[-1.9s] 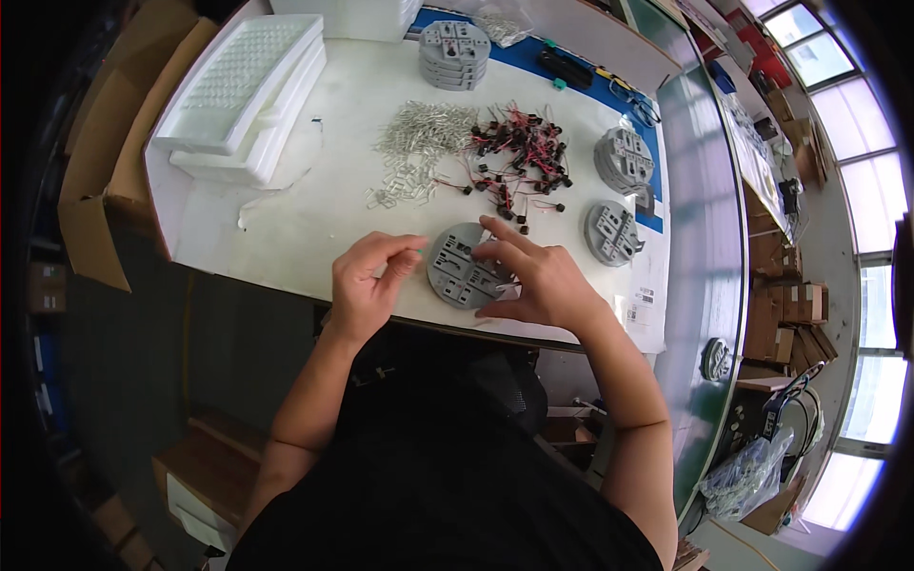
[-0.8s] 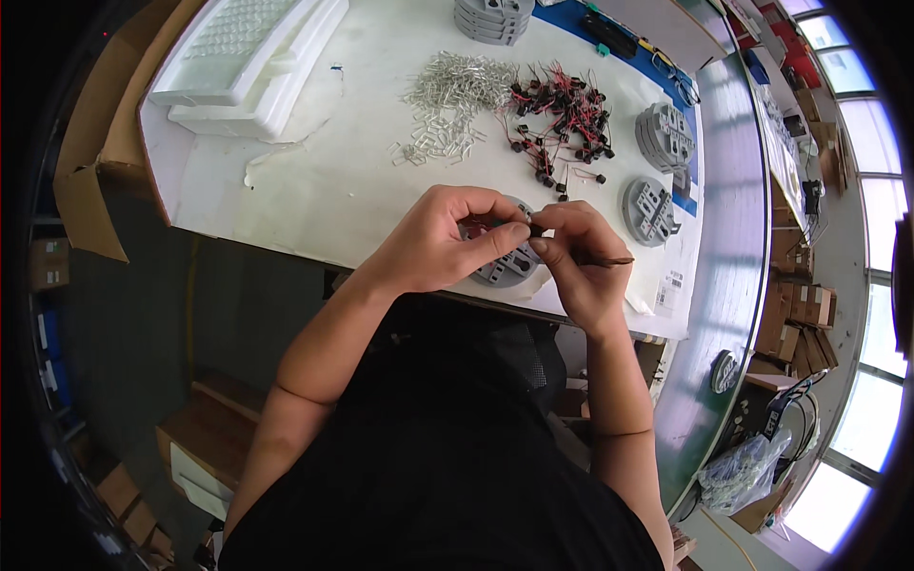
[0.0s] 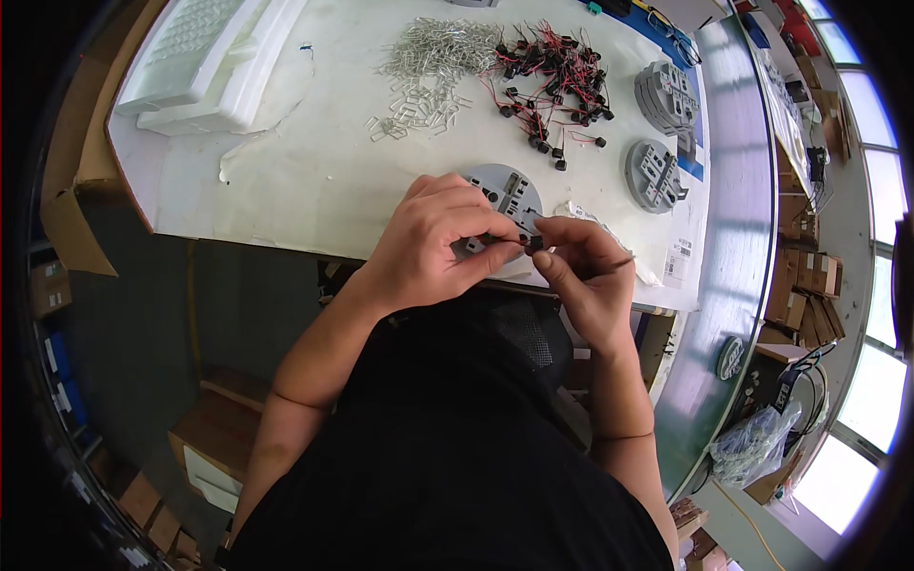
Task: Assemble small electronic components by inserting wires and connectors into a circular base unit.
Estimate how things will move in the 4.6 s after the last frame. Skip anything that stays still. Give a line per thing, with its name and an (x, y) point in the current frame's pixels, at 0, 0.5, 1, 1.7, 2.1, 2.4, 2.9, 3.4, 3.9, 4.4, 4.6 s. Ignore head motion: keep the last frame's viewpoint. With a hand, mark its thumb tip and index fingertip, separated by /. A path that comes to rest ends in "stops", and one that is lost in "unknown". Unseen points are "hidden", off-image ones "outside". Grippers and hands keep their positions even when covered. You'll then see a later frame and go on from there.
round gray plastic base: (496, 210) (497, 208) (498, 213) (502, 213) (508, 225) stops
slim metal tweezers: (617, 264) (536, 264) (536, 250) (616, 269) (499, 91) (449, 113) (540, 110) (541, 156) (542, 154) (573, 152) (540, 169)
small green block: hidden hidden (479, 213) (494, 197) (495, 214) (448, 224) (435, 217) (464, 208) (456, 199) (509, 189) (493, 172)
left hand: (507, 251)/(499, 236) (497, 226)/(492, 223) (506, 237)/(489, 209) (515, 231)/(495, 189) (509, 251)/(501, 201) (465, 255)/(462, 209) (441, 229)/(445, 196) (471, 217)/(477, 193) (463, 213)/(465, 183) (501, 198)/(515, 168) (495, 187)/(505, 157)
right hand: (532, 256)/(537, 236) (541, 256)/(535, 238) (550, 246)/(543, 236) (612, 216)/(565, 250) (485, 102)/(486, 103) (454, 134)/(452, 120) (518, 138)/(524, 125) (525, 186)/(537, 162) (523, 179)/(541, 191) (540, 173)/(543, 189) (520, 187)/(531, 196)

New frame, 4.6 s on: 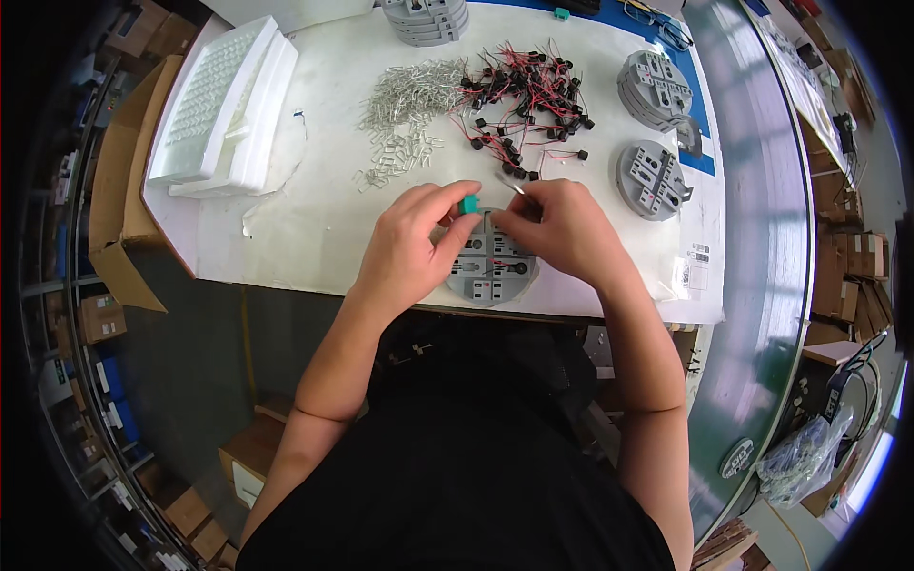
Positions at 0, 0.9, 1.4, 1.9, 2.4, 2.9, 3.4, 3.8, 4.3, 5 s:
round gray plastic base: (491, 257) (491, 257) (491, 257) (491, 257) (496, 254) (496, 249) (504, 247) stops
slim metal tweezers: (523, 194) (519, 193) (583, 216) (563, 166) (605, 176) (519, 235) (519, 253) (517, 254) (507, 253) (521, 257)
small green block: (468, 206) (481, 211) (498, 223) (501, 222) (497, 221) hidden hidden hidden hidden hidden
left hand: (474, 219)/(478, 189) (482, 218)/(485, 188) (500, 234)/(502, 206) (496, 237)/(499, 216) (512, 278)/(516, 189) (492, 299)/(447, 209) (507, 298)/(481, 197) stops
right hand: (502, 215)/(521, 222) (501, 224)/(522, 227) (551, 196)/(543, 212) (538, 186)/(552, 181) (591, 174)/(596, 174) (533, 239)/(549, 250) (525, 261)/(549, 270) stops

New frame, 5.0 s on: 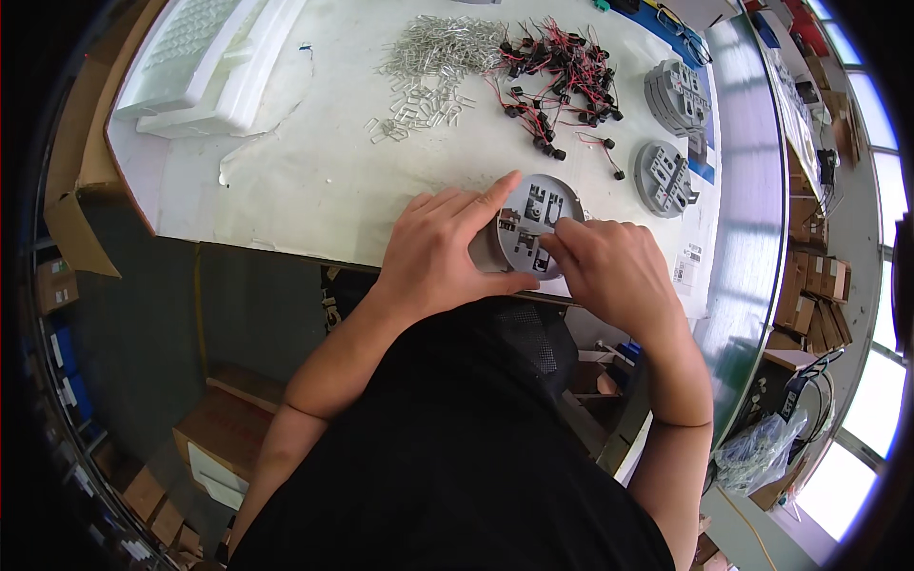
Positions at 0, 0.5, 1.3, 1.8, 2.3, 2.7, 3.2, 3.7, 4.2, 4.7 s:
round gray plastic base: (537, 226) (539, 226) (541, 226) (542, 226) (548, 235) (711, 186) (773, 290) stops
round gray plastic base: (664, 178) (664, 178) (664, 178) (664, 178) (664, 178) (664, 178) (664, 178) (517, 234) (542, 221) (542, 221)
slim metal tweezers: (540, 236) (527, 234) (516, 229) (523, 233) (533, 240) (697, 180) (739, 206) (552, 190) (674, 204) (661, 256)
small green block: hidden hidden hidden hidden hidden (403, 199) (437, 190) (476, 180) (522, 171) hidden
black buzzer with red wires: hidden hidden hidden hidden hidden hidden hidden hidden (623, 211) (588, 236)
right hand: (543, 244)/(568, 253) (541, 244)/(567, 254) (531, 246)/(560, 255) (541, 250)/(561, 256) (523, 277)/(539, 240) (686, 184)/(693, 161) (740, 204)/(735, 215) (572, 201)/(587, 202) (635, 192)/(628, 196) (586, 252)/(594, 233)

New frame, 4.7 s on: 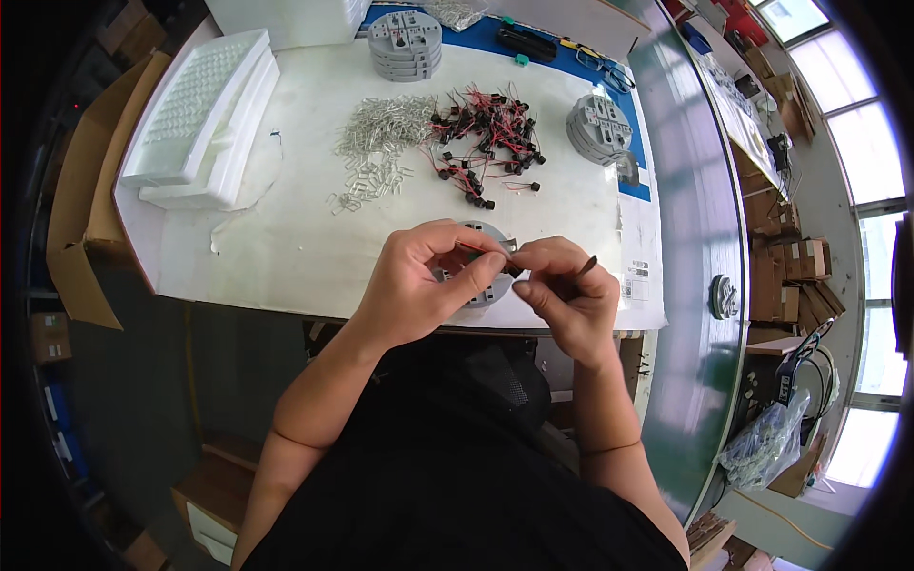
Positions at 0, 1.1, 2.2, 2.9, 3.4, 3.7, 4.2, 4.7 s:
round gray plastic base: (476, 264) (476, 264) (476, 264) (485, 267) (474, 265) (472, 265) (459, 275) (459, 275)
slim metal tweezers: (583, 271) (553, 274) (536, 252) (541, 265) (579, 251) (544, 255) (532, 198) (488, 182)
small green block: hidden (460, 274) hidden (477, 231) (452, 239) (436, 244) (408, 253) (421, 251)
black buzzer with red wires: (513, 267) (496, 280) (507, 270) (503, 270) (500, 270) (495, 274) (487, 283) (487, 283)
left hand: (500, 264)/(498, 256) (477, 286)/(471, 273) (469, 281)/(464, 279) (500, 277)/(484, 229) (479, 266)/(473, 219) (480, 268)/(474, 220) (417, 260)/(414, 239) (420, 262)/(420, 237)
right hand: (514, 281)/(518, 263) (503, 283)/(501, 268) (522, 271)/(519, 253) (521, 279)/(520, 270) (580, 214)/(539, 251) (520, 228)/(504, 262) (511, 210)/(519, 210) (466, 202)/(474, 186)

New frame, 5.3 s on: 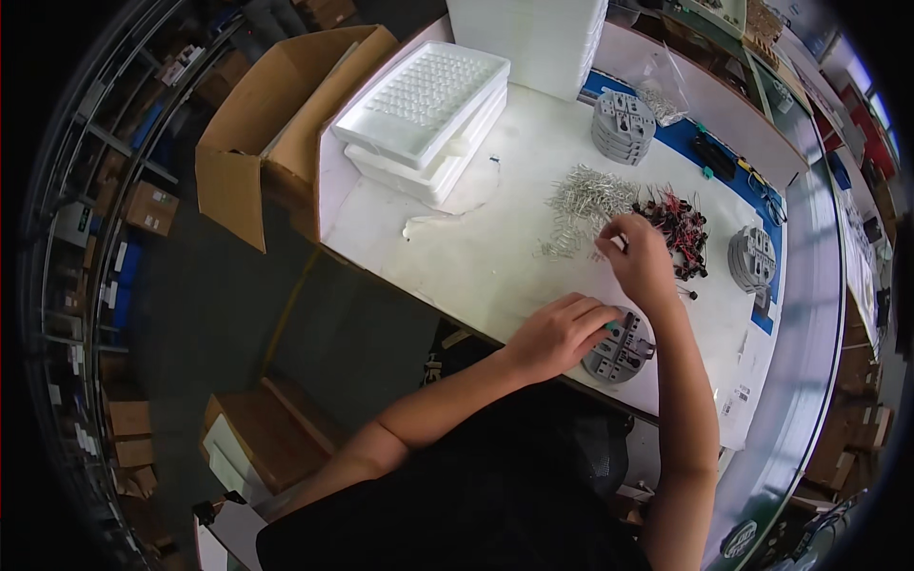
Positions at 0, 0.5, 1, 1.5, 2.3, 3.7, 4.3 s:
round gray plastic base: (615, 345) (615, 345) (615, 345) (615, 345) (615, 345) (615, 345) (604, 324)
slim metal tweezers: (621, 243) (647, 239) (660, 292) (654, 289) (653, 307) (659, 292) (665, 335)
left hand: (606, 335)/(620, 318) (609, 339)/(619, 321) (597, 334)/(607, 315) (596, 335)/(607, 316) (595, 327)/(608, 309) (619, 349)/(640, 300) (585, 361)/(605, 291)
right hand: (603, 244)/(609, 239) (633, 252)/(637, 248) (638, 318)/(644, 308) (635, 327)/(641, 313) (631, 328)/(634, 328) (653, 297)/(633, 314) (681, 306)/(648, 321)

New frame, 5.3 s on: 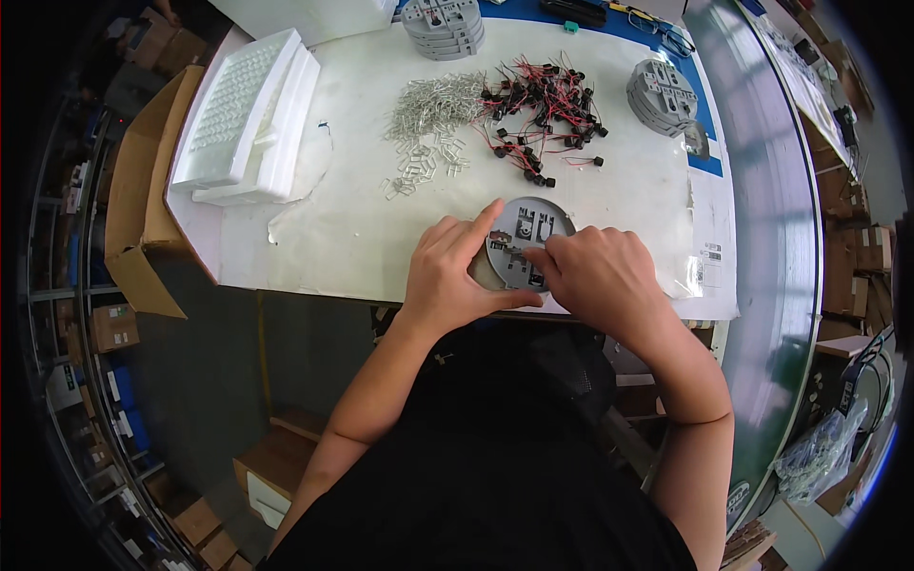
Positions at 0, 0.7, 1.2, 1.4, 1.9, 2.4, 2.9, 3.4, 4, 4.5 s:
round gray plastic base: (528, 244) (530, 244) (529, 243) (531, 243) (530, 244) (527, 254) (804, 210) (810, 280) stops
stack of round gray bases: (661, 97) (661, 97) (661, 97) (661, 97) (661, 97) (661, 97) (661, 97) (661, 97) (667, 143) (659, 136)
slim metal tweezers: (520, 253) (521, 250) (519, 249) (513, 250) (510, 248) (533, 254) (692, 181) (768, 146) hidden hidden
small green block: hidden hidden hidden hidden hidden hidden (468, 239) hidden hidden (418, 236)
left hand: (534, 297)/(499, 201) (533, 298)/(499, 201) (533, 298)/(501, 199) (534, 296)/(502, 199) (536, 293)/(503, 200) (498, 281)/(489, 207) (475, 248)/(475, 228) (447, 239)/(451, 225) (452, 241)/(458, 227) (428, 239)/(427, 220)
right hand: (532, 253)/(568, 273) (532, 253)/(567, 274) (529, 251)/(564, 270) (521, 254)/(556, 272) (519, 261)/(558, 274) (530, 295)/(558, 270) (786, 208)/(783, 214) (761, 157)/(767, 153) (661, 177)/(670, 105) (643, 192)/(659, 129)

